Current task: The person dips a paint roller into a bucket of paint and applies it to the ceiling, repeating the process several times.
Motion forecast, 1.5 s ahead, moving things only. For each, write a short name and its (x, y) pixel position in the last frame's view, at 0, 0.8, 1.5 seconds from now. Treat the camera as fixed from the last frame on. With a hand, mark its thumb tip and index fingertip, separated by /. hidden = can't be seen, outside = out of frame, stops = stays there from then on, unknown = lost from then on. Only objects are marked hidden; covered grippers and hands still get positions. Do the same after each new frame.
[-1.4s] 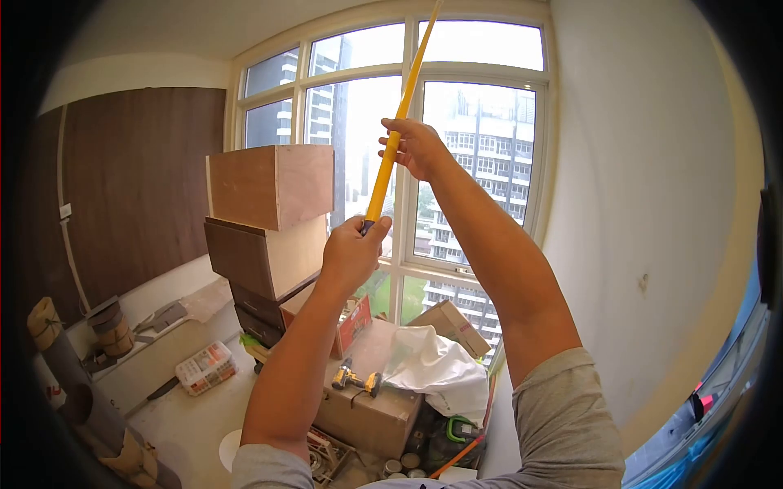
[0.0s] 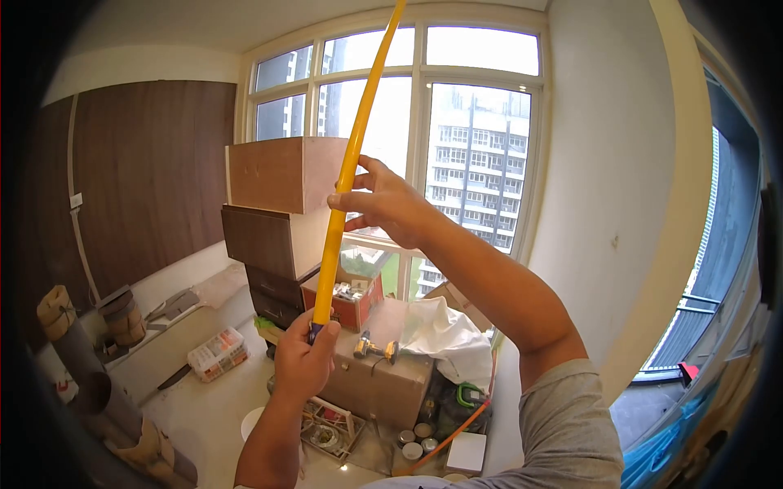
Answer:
yellow paint roller extension pole: (349, 167) (411, 122) (381, 156)
left hand: (333, 322)/(332, 314) (399, 188)/(395, 202) (367, 266)/(364, 262)
right hand: (331, 201)/(353, 165) (397, 123)/(398, 126) (368, 177)/(380, 154)

